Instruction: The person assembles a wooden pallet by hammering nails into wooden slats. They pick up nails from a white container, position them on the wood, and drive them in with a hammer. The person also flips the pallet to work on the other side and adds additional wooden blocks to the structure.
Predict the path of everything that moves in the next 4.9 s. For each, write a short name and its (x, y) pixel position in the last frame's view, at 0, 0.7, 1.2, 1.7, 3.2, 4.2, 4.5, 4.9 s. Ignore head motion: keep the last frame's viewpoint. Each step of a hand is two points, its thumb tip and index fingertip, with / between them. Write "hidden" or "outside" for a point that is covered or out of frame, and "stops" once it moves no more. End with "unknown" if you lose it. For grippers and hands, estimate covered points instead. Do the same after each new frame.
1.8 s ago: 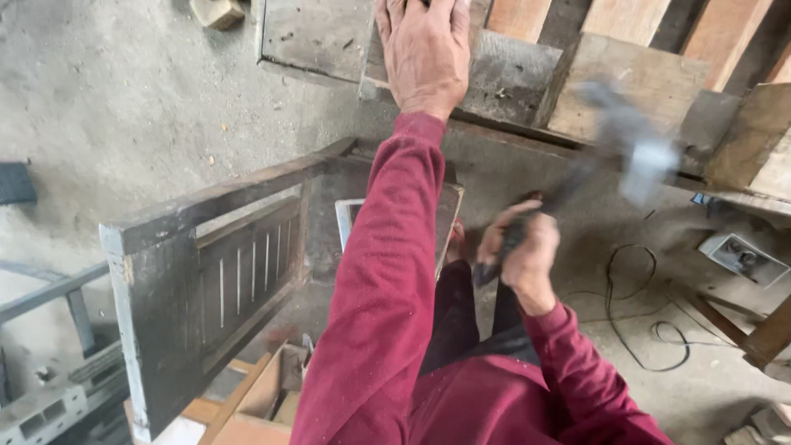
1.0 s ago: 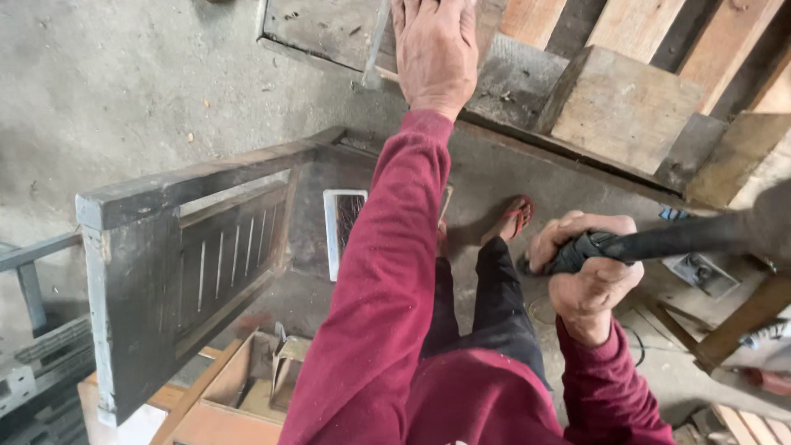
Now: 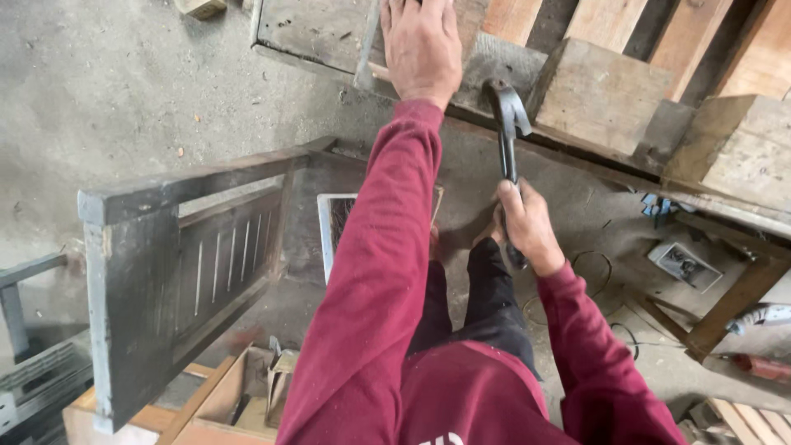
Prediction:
claw hammer with black grip: (509, 161) (566, 274) (586, 282) (715, 299) (637, 216) (655, 198) (667, 174) (762, 17)
left hand: (449, 0)/outside (661, 61)/(628, 59) (661, 58)/(622, 69) (657, 58)/(618, 69) (674, 44)/(635, 56) (712, 13)/(676, 27) (730, 13)/(692, 23) outside
right hand: (506, 188)/(500, 204) (565, 298)/(579, 287) (599, 292)/(610, 277) (654, 274)/(630, 268) (630, 234)/(605, 247) (653, 225)/(637, 245) (659, 203)/(648, 224) (744, 36)/(717, 60)

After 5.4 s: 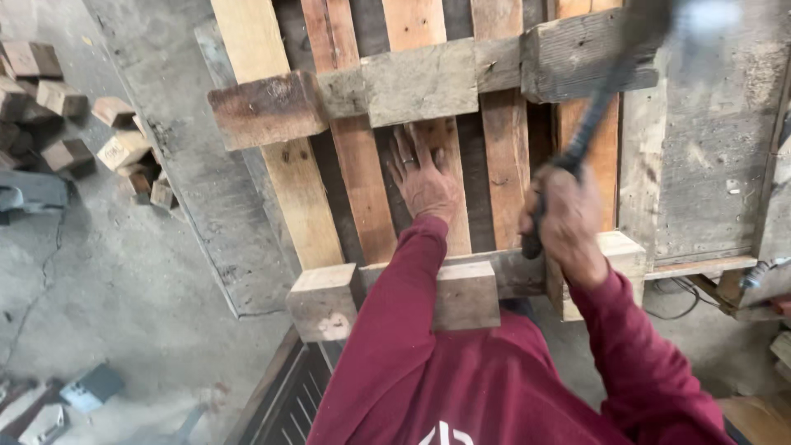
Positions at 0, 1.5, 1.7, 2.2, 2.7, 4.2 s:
claw hammer with black grip: (593, 117) (527, 153) (478, 170) (367, 181) (376, 186) (398, 176)
left hand: (442, 155)/(412, 128) (429, 159)/(406, 132) (354, 169)/(334, 155) (339, 174)/(319, 164) (338, 172)/(313, 158) (335, 167)/(312, 154)
right hand: (551, 176)/(538, 189) (509, 200)/(505, 209) (451, 225)/(448, 230) (343, 201)/(350, 222) (360, 210)/(368, 216) (366, 249)/(374, 243)

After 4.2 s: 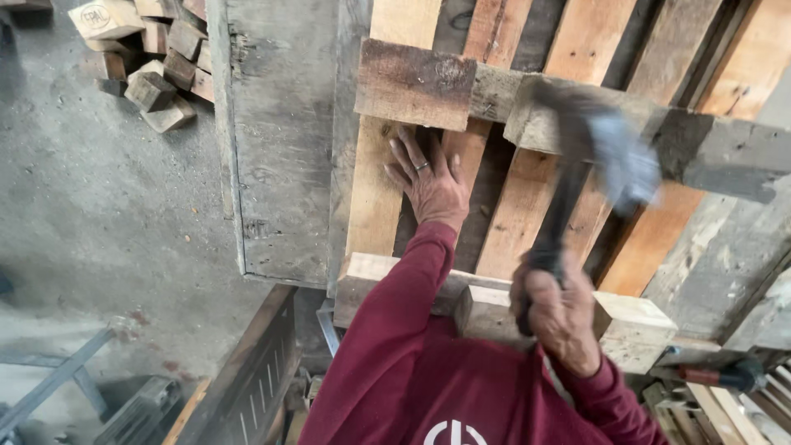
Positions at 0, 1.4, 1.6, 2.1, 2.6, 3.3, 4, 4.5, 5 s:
claw hammer with black grip: (562, 204) (567, 254) (581, 236) (645, 231) stops
weathered gray wooden slat: hidden hidden hidden outside outside outside outside (787, 312) (777, 285)
left hand: (456, 161)/(432, 138) (495, 156)/(476, 129) (611, 262)/(613, 234) (779, 348)/(786, 326) outside outside outside outside outside
right hand: (534, 275)/(529, 267) (616, 312)/(635, 286) (641, 289)/(659, 271) outside outside outside outside outside outside

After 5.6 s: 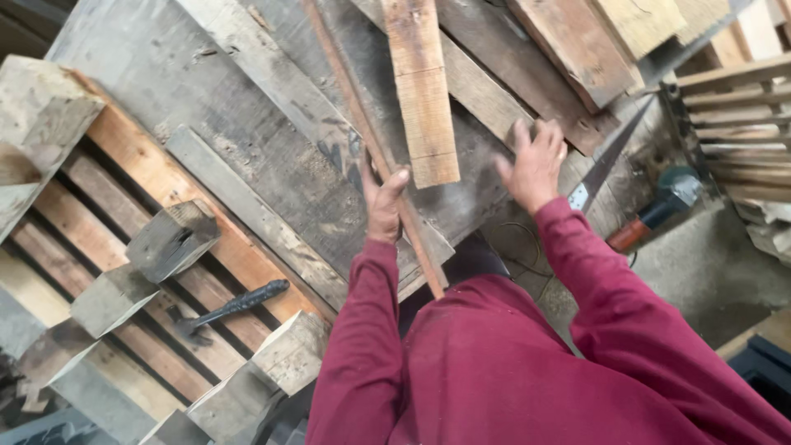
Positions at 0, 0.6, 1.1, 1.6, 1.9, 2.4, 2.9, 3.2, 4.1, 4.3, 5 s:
reddish-brown wooden slat: (368, 136) (386, 103) (387, 105) (330, 192) (308, 233) (295, 241) (282, 248) (285, 241) (181, 274) (126, 259) (194, 241)
weathered gray wooden slat: (376, 133) (398, 92) (402, 88) (328, 192) (300, 257) (275, 293) (260, 309) (271, 301) (216, 350) (216, 350) (211, 386)
brown wooden slat with nail holes: (519, 68) (515, 23) (399, 49) (434, 196) (328, 256) (308, 264) (306, 259) (310, 240) (304, 234) (308, 234) (309, 225)
gray-beige wooden plank: (470, 80) (231, 369) stops
left hand: (401, 176)/(367, 148) (435, 134)/(418, 116) (427, 110)/(432, 93) (343, 200)/(348, 185) (279, 218)/(302, 208) (278, 218)/(289, 199) (289, 254)/(305, 240) (304, 256)/(314, 243) (131, 313)/(146, 290) (177, 260)/(216, 252) (292, 333)/(300, 317)
right hand: (498, 164)/(518, 129) (540, 95)/(571, 57) (500, 171)/(499, 133) (491, 250)/(471, 242) (378, 272)/(363, 263) (308, 297)/(283, 293) (323, 306)/(312, 264) (337, 305)/(346, 246) (371, 289)/(379, 269) (377, 277)/(382, 268) (370, 258)/(365, 259)

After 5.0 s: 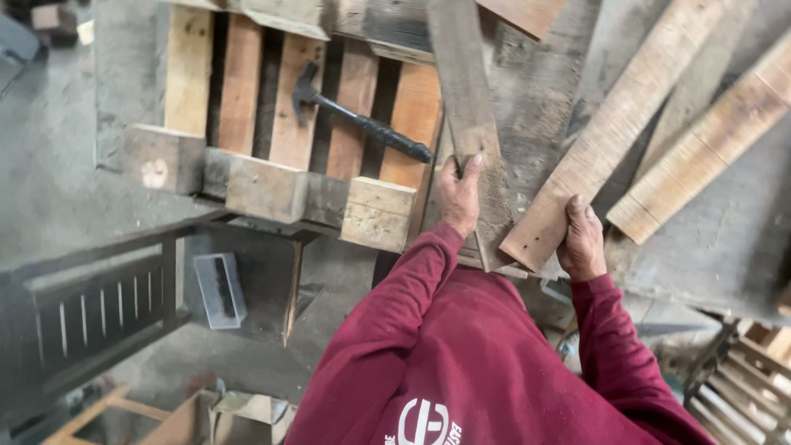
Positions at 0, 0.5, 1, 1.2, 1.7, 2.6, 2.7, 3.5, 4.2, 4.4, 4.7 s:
weathered gray wooden slat: (470, 99) (272, 86) (235, 31) (296, 55) stops
brown wooden slat with nail holes: (618, 124) (543, 105) (406, 96) (335, 94) (314, 150) (323, 96) (281, 87) (293, 161) (306, 159) stops
left hand: (478, 157)/(475, 156) (340, 117)/(331, 115) (273, 71)/(304, 77) (200, 106)/(242, 89) (310, 176)/(282, 143) (168, 8)/outside outside (275, 187)/(288, 128) (347, 208)/(365, 159) (346, 204)/(366, 160) (347, 206)/(369, 167)
right hand: (584, 195)/(567, 191) (487, 164)/(486, 166) (341, 172)/(352, 164) (301, 173)/(305, 152) (321, 191)/(317, 160) (246, 154)/(269, 122) (246, 159)/(270, 131) (353, 203)/(376, 193) (399, 214)/(410, 204) stops

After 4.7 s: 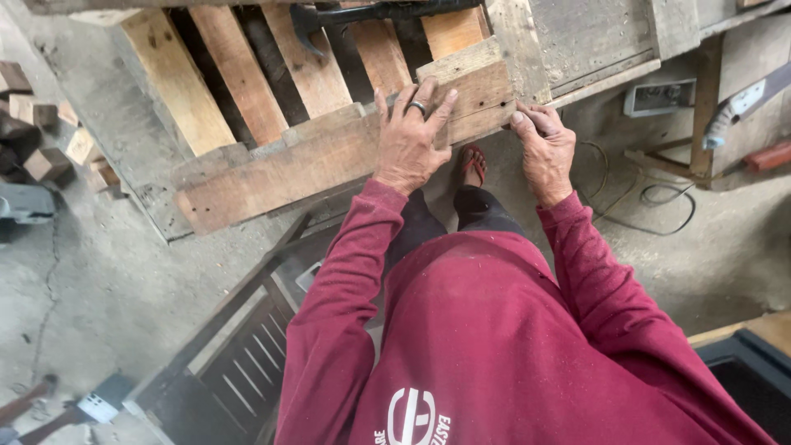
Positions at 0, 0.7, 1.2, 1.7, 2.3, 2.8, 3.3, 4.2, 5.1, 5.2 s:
brown wooden slat with nail holes: (346, 151) outside stops
handful of dark nails: hidden hidden hidden (320, 377) (320, 382) (314, 367) (320, 389) (325, 387) (327, 358) (330, 357)
left hand: (448, 154)/(457, 93) (437, 259)/(421, 241) (368, 351)/(361, 346) (327, 380)/(321, 375) (316, 384)/(319, 375) (305, 373)/(309, 361) (315, 390)/(305, 388) (315, 392)/(315, 383) (310, 365)/(316, 353) (316, 365)/(320, 354)
right hand: (518, 118)/(518, 105) (441, 233)/(431, 221) (346, 371)/(337, 369) (301, 373)/(290, 378) (305, 379)/(297, 376) (298, 386)/(291, 385) (303, 355)/(300, 356) (325, 359)/(316, 355) (320, 370)/(319, 366) (321, 376)/(319, 370)

